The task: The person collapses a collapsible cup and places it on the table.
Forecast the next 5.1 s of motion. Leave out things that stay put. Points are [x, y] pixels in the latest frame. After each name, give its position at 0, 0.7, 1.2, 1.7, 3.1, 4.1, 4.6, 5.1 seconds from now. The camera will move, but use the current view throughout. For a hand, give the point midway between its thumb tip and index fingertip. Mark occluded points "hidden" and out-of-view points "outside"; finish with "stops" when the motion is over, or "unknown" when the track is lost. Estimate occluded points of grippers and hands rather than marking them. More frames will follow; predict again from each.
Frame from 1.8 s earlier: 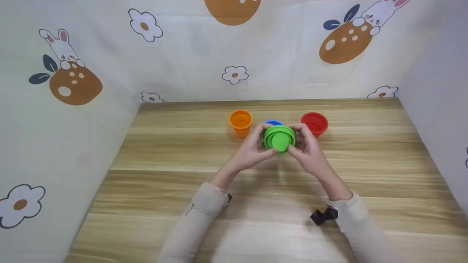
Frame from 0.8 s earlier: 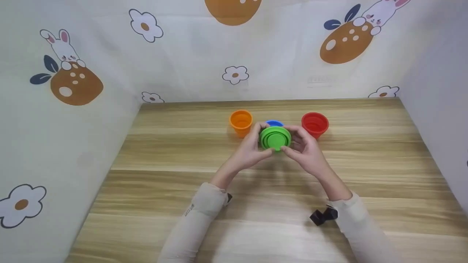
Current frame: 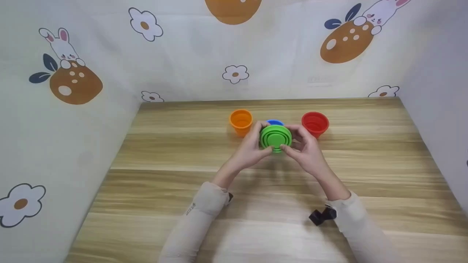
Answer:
green collapsible cup: [276, 139] [276, 137] [273, 138] [272, 139] [271, 137] [259, 135] [253, 136] [250, 136]
left hand: [269, 140] [269, 138] [266, 141] [262, 141] [257, 138] [247, 138] [242, 138] [239, 139]
right hand: [279, 139] [284, 137] [283, 137] [281, 139] [279, 138] [268, 137] [262, 137] [258, 139]

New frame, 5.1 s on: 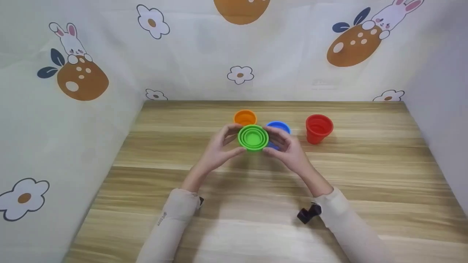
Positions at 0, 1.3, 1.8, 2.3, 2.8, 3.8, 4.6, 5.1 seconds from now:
green collapsible cup: [253, 137] [240, 145] [241, 150] [242, 152] [243, 159] stops
left hand: [242, 140] [231, 147] [233, 150] [233, 153] [232, 152] [236, 143] [249, 140] [254, 138]
right hand: [261, 141] [248, 148] [248, 151] [248, 153] [249, 153] [253, 149] [266, 138] [281, 131]

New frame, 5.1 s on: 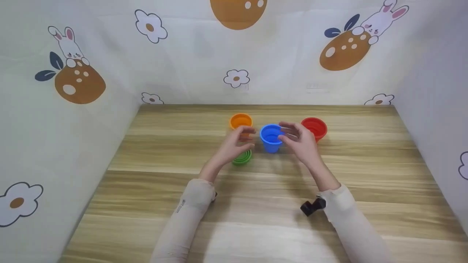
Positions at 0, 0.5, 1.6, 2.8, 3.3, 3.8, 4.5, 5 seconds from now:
blue collapsible cup: [272, 138] [272, 138] [272, 138] [273, 138] [273, 140] [273, 142] [274, 147] [272, 151]
left hand: [251, 140] [256, 138] [260, 139] [260, 139] [261, 139] [261, 139] [263, 142] [262, 146]

